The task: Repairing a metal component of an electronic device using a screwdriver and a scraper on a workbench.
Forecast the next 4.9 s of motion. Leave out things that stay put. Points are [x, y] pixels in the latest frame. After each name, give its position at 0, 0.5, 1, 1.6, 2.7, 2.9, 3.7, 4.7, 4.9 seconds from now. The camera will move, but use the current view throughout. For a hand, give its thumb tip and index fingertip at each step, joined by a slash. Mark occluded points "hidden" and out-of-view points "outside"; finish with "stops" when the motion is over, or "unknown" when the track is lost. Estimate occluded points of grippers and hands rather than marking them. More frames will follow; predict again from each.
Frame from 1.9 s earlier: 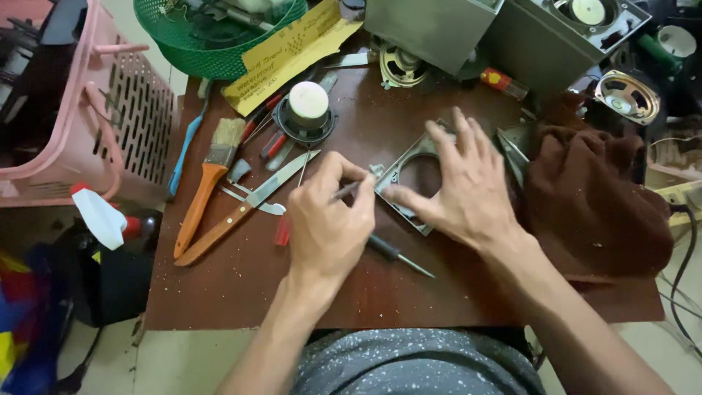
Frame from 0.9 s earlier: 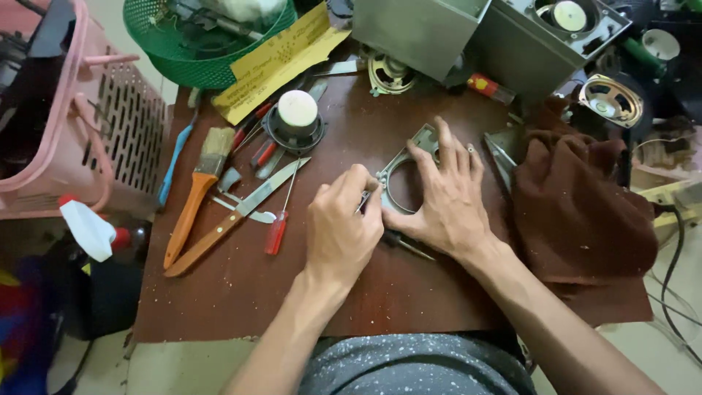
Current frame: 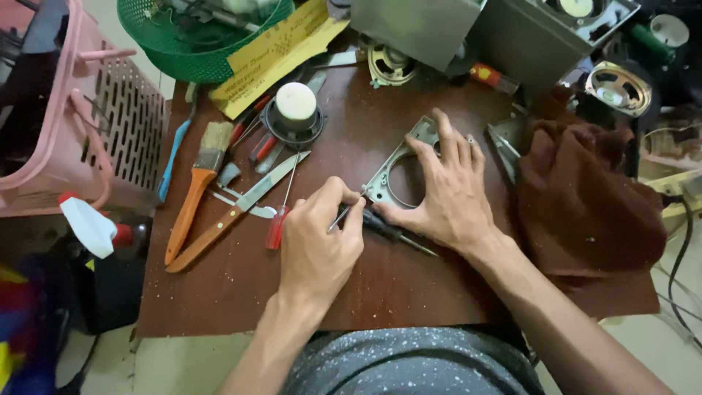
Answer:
metal tweezers with cotton wad: [340, 217] [362, 202] [365, 192] [368, 181] [373, 164] [386, 147] [386, 162] [388, 157] [378, 187]
left hand: [358, 204]/[351, 209] [375, 189]/[371, 194] [379, 180]/[372, 182] [384, 168]/[376, 172] [386, 155]/[379, 156] [398, 132]/[393, 138] [398, 143]/[390, 153] [393, 143]/[392, 145] [385, 172]/[384, 175]
right hand: [379, 208]/[409, 141] [384, 204]/[407, 140] [383, 214]/[416, 121] [387, 220]/[412, 123] [382, 224]/[422, 119] [382, 225]/[420, 121] [381, 226]/[417, 122] [383, 227]/[411, 122] [387, 226]/[412, 120]

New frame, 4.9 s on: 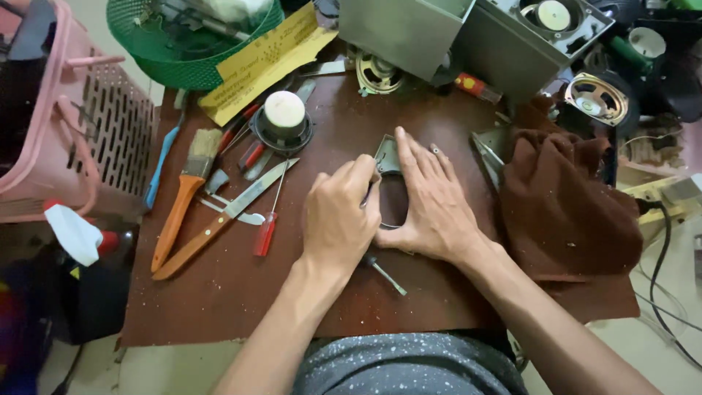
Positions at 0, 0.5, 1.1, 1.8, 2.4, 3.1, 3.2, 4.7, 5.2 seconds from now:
gray speaker faceplate with round cutout: [394, 189] [397, 189] [393, 187] [393, 186] [389, 185] [421, 138] [417, 139] [409, 171] [410, 168]
metal tweezers with cotton wad: [366, 195] [377, 161] [363, 190] [359, 182] [331, 179] [297, 179] [309, 186] [310, 191] [338, 195]
left hand: [373, 181]/[372, 184] [385, 146]/[380, 153] [376, 182]/[372, 182] [376, 175]/[371, 173] [355, 170]/[348, 171] [322, 163]/[318, 164] [333, 168]/[332, 170] [333, 171]/[330, 174] [358, 180]/[354, 182]
right hand: [376, 234]/[399, 130] [371, 235]/[397, 133] [373, 236]/[393, 133] [369, 238]/[394, 132] [362, 233]/[378, 162] [432, 185]/[425, 158] [435, 190]/[418, 158] [424, 168]/[466, 135] [390, 205]/[442, 139]

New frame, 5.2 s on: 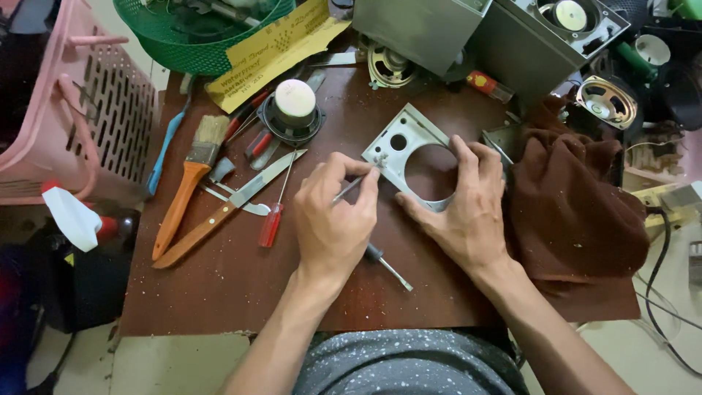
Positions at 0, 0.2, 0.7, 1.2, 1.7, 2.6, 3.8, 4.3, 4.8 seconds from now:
gray speaker faceplate with round cutout: [421, 162] [421, 163] [420, 163] [421, 131] [420, 157] [407, 175] [399, 185] [398, 183] [397, 179]
metal tweezers with cotton wad: [350, 187] [378, 204] [352, 182] [312, 173] [334, 178] [344, 186] [360, 216] [368, 193] [359, 197]
left hand: [371, 172]/[368, 173] [399, 192]/[396, 194] [370, 167]/[369, 169] [335, 153]/[332, 157] [358, 159]/[356, 161] [362, 176]/[362, 176] [379, 201]/[378, 203] [386, 180]/[383, 179] [380, 172]/[376, 176]
right hand: [399, 200]/[455, 135] [404, 199]/[456, 135] [399, 200]/[452, 135] [449, 113]/[444, 162] [442, 150]/[471, 124] [394, 214]/[430, 147] [400, 234]/[418, 141] [400, 236]/[412, 144] [393, 219]/[410, 147]

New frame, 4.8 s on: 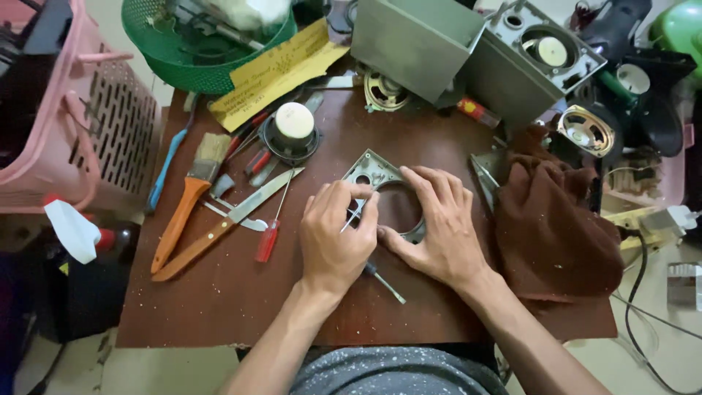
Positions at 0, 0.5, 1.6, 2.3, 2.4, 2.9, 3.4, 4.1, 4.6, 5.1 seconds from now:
metal tweezers with cotton wad: [352, 217] [345, 217] [303, 183] stops
black-handled flathead screwdriver: [374, 273] [374, 273] [373, 270] [347, 228] [352, 229] [366, 220] [363, 227] [365, 222] [359, 221] [370, 204]
left hand: [372, 194]/[368, 198] [367, 192]/[362, 197] [337, 281]/[361, 249] [348, 249]/[349, 226] [352, 250]/[354, 220] [360, 264]/[366, 224] [363, 246]/[362, 218] [362, 245]/[360, 213] [364, 254]/[364, 216] [361, 238]/[362, 206]
right hand: [384, 237]/[401, 170] [385, 225]/[404, 174] [402, 200]/[413, 174] [380, 243]/[396, 172] [372, 241]/[400, 172] stops

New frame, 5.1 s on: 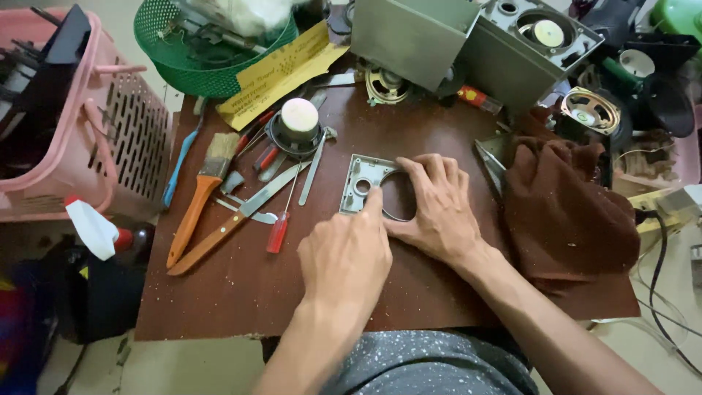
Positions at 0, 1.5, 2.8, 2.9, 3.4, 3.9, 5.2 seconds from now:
gray speaker faceplate with round cutout: [391, 191] [390, 194] [396, 187] [397, 187] [408, 168] [391, 169] [394, 165]
black-handled flathead screwdriver: [378, 189] [354, 200] [349, 214] [345, 215] [353, 205] [335, 213] [352, 229]
left hand: [371, 219]/[371, 190] [363, 204]/[361, 187] [364, 210]/[358, 201] [361, 209]/[357, 199] [375, 190]/[367, 192] [348, 188]/[348, 198] [365, 205]/[360, 213]
right hand: [379, 227]/[398, 162] [369, 228]/[396, 163] [398, 222]/[385, 166] [390, 207]/[405, 154] [413, 202]/[394, 163] [405, 201]/[415, 142] [372, 201]/[389, 174]

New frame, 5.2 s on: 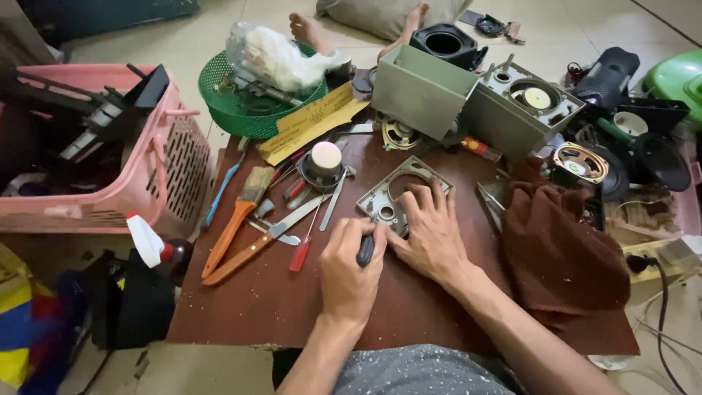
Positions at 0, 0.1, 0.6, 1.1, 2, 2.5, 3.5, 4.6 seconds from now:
black-handled flathead screwdriver: [367, 246] [367, 246] [369, 246] [366, 250] [367, 236] [356, 235] [346, 234] [335, 239]
left hand: [380, 225]/[375, 232] [379, 225]/[376, 233] [380, 226]/[374, 232] [381, 230]/[376, 237] [380, 216]/[376, 222] [375, 218]/[369, 222] [369, 221]/[363, 220] [351, 217]/[348, 225]

